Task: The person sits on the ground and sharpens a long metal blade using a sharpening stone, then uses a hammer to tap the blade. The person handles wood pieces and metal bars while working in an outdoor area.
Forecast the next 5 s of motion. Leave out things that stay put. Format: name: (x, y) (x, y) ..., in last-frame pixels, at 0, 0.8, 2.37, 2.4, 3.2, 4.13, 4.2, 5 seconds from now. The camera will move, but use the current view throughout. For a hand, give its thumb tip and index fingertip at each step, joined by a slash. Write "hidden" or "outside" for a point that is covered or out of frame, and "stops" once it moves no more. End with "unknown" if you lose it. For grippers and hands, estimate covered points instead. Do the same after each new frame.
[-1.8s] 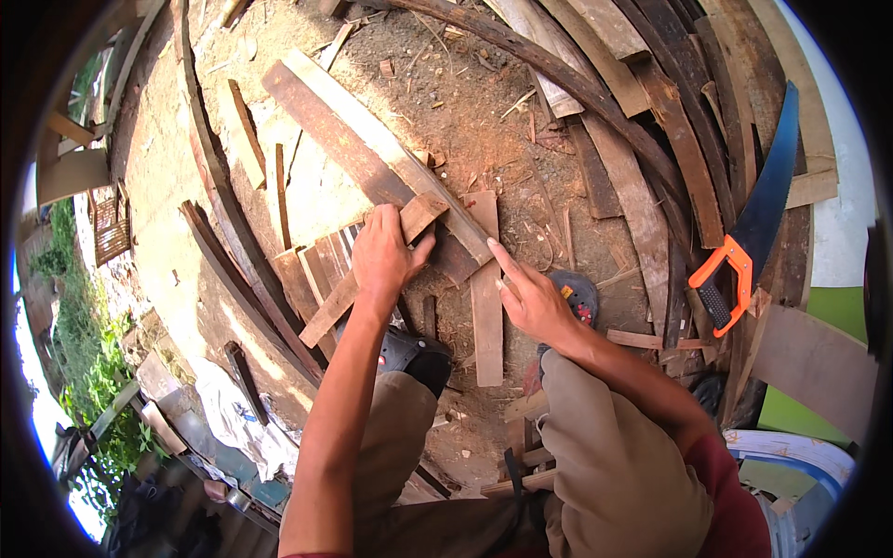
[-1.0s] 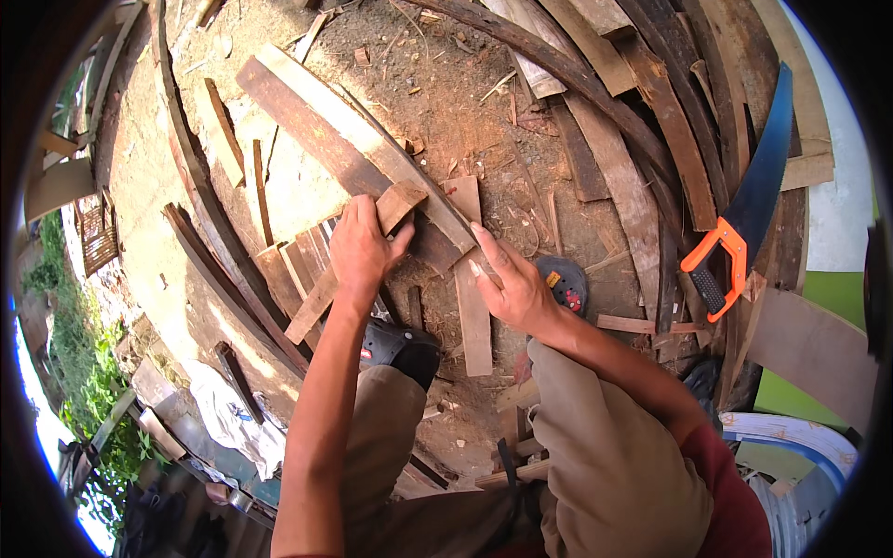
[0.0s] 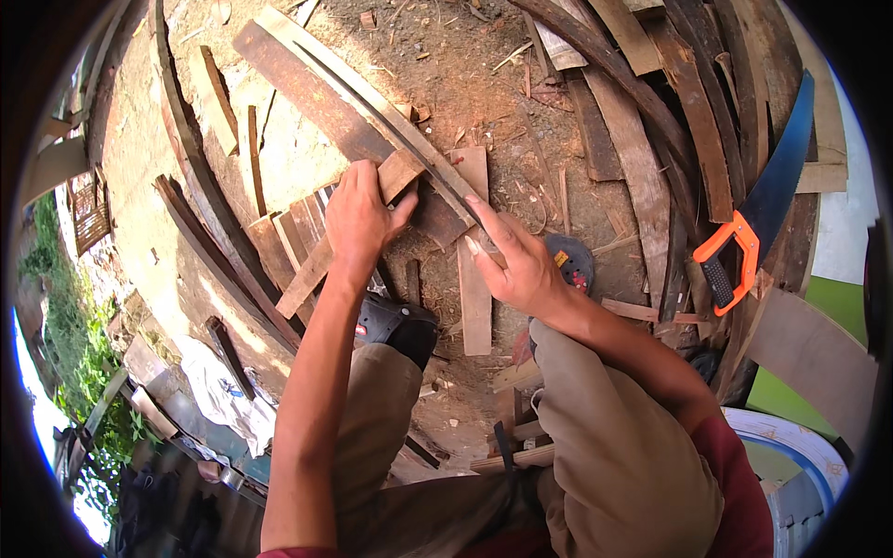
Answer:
machete with wooden handle: (430, 159) (450, 174) (450, 175) (451, 175) (478, 163) (416, 143) (416, 144) (453, 176)
right hand: (483, 250)/(474, 194) (490, 249)/(479, 198) (484, 251)/(480, 193) (483, 251)/(479, 193) (506, 208)/(493, 172) (436, 163)/(438, 179) (433, 162)/(437, 178) (476, 208)/(477, 226)

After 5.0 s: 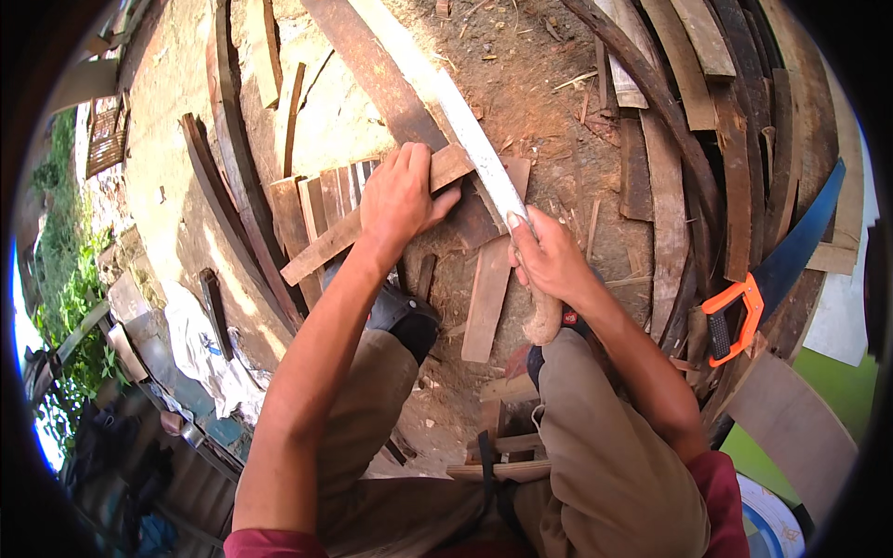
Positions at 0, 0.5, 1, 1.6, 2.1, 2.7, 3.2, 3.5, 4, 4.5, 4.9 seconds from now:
machete with wooden handle: (497, 181) (476, 150) (479, 155) (454, 120) (508, 204) (538, 169) (533, 174) (525, 181) (524, 176) (560, 165) (576, 156)
left hand: (451, 191)/(424, 162) (451, 190)/(423, 158) (450, 192)/(422, 164) (449, 191)/(423, 158) (449, 188)/(422, 161) (452, 190)/(424, 161) (453, 188)/(424, 162) (453, 188)/(423, 162) (468, 183)/(437, 132) (543, 162)/(548, 168) (541, 163)/(561, 161)
right hand: (513, 218)/(508, 235) (489, 176)/(488, 186) (491, 189)/(500, 199) (471, 150)/(480, 161) (518, 244)/(520, 258) (553, 213)/(541, 227) (549, 219)/(540, 250) (545, 226)/(534, 258) (540, 227)/(527, 246) (571, 221)/(547, 235) (584, 215)/(554, 222)

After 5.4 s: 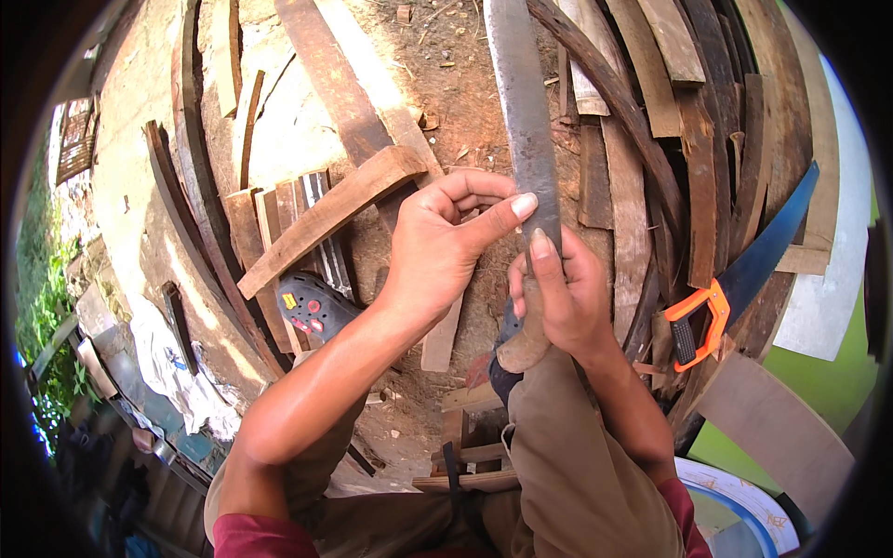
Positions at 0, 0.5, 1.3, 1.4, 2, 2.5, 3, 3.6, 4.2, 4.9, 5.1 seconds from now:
machete with wooden handle: (534, 174) (533, 173) (524, 180) (523, 181) (515, 192) (520, 198) (532, 217) (541, 230) stops
left hand: (527, 202)/(520, 195) (520, 195)/(519, 190) (497, 170)/(507, 175) (498, 168)/(505, 172) (468, 137)/(482, 145) (452, 122)/(468, 128) (461, 120)/(477, 130) (452, 118)/(468, 117) (442, 108)/(453, 107) (418, 91)/(446, 107) (424, 88)/(450, 109)
right hand: (535, 238)/(512, 246) (540, 235)/(503, 250) (535, 245)/(499, 257) (533, 246)/(499, 260) (525, 254)/(508, 268) (532, 261)/(517, 278) (547, 279)/(529, 293) (554, 287)/(534, 296) (561, 284)/(561, 300) (563, 284)/(569, 306) (562, 285)/(568, 306)

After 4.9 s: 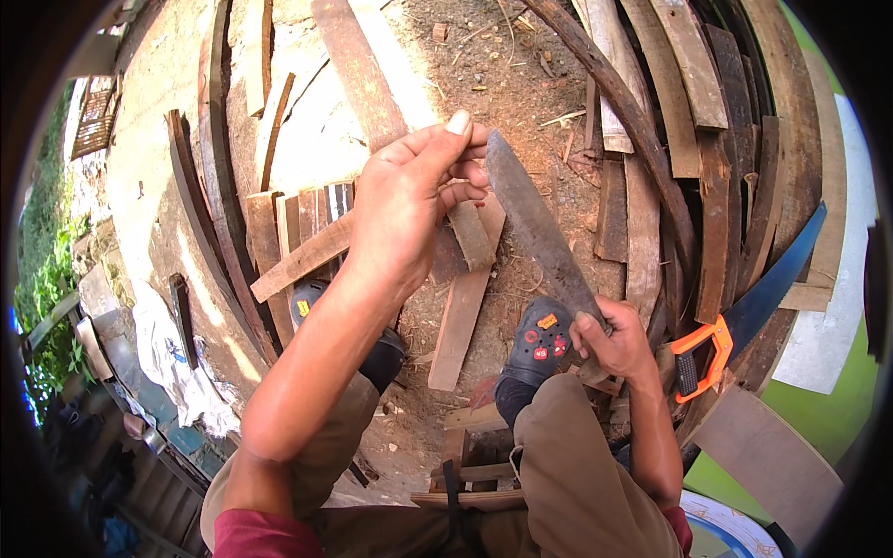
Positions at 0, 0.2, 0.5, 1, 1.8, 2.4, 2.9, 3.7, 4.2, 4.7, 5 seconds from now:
machete with wooden handle: (560, 268) (560, 264) (556, 267) (548, 263) (460, 181) (473, 211) (482, 220) (487, 215) (494, 224) (477, 223) (478, 219)
left hand: (465, 119)/(487, 137) (469, 117)/(490, 139) (465, 123)/(477, 138) (398, 109)/(424, 128) (398, 148)/(392, 158) (401, 144)/(390, 149) (401, 146)/(394, 162) (402, 145)/(393, 158) (401, 143)/(393, 160) (399, 145)/(394, 155) (393, 145)/(387, 150)
right hand: (578, 314)/(581, 335) (577, 315)/(580, 335) (578, 313)/(581, 335) (567, 314)/(568, 323) (479, 262)/(478, 200) (492, 287)/(489, 231) (495, 291)/(500, 240) (491, 292)/(495, 238) (494, 289)/(517, 241) (489, 289)/(499, 235) (488, 290)/(497, 232)

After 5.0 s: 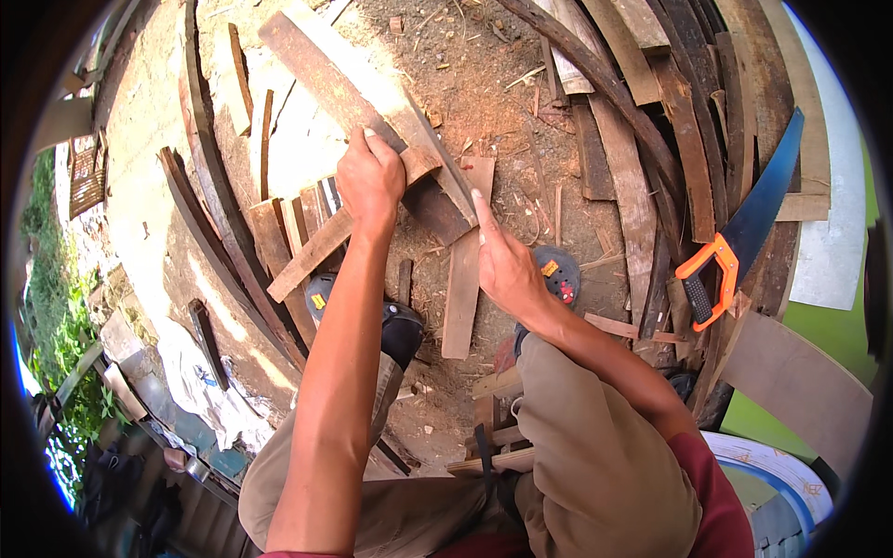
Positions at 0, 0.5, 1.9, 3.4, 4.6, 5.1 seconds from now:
machete with wooden handle: (462, 181) (456, 178) (468, 180) (524, 198) (449, 186) (463, 171)
thick wooden block with a knot: (347, 219) (347, 220) (348, 225) (354, 201) (369, 270) (374, 267)
left hand: (372, 130)/(368, 138) (371, 133)/(368, 137) (382, 134)/(375, 149) (401, 184)/(368, 168) (397, 171)/(398, 195) (403, 167)/(408, 187)
right hand: (485, 246)/(481, 189) (486, 249)/(476, 193) (485, 245)/(481, 190) (524, 241)/(536, 219) (495, 229)/(499, 201) (502, 216)/(504, 188)

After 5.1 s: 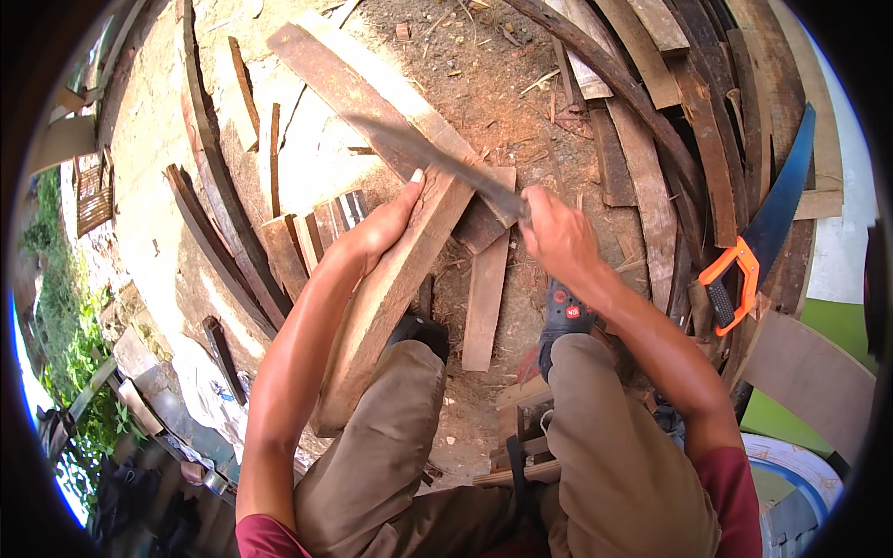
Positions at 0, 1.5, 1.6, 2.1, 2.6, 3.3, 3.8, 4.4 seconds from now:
machete with wooden handle: (481, 181) (557, 164) (547, 176) (496, 179) (526, 208) (543, 170) stops
thick wooden block with a knot: (393, 283) (386, 247) (385, 239) (394, 228) (392, 226) (384, 260) (503, 182) (486, 12)
left hand: (420, 179)/(425, 200) (421, 179)/(391, 208) (426, 174)/(390, 199) (442, 171)/(399, 190) (434, 165)/(398, 187) (420, 212)/(426, 234) (421, 270)/(424, 212) (145, 102)/(201, 79)
right hand: (524, 227)/(526, 199) (548, 218)/(561, 215) (546, 225)/(559, 221) (517, 234)/(530, 221) (532, 244)/(542, 231) (507, 273)/(531, 178) (621, 136)/(615, 89) (786, 96)/(728, 75)

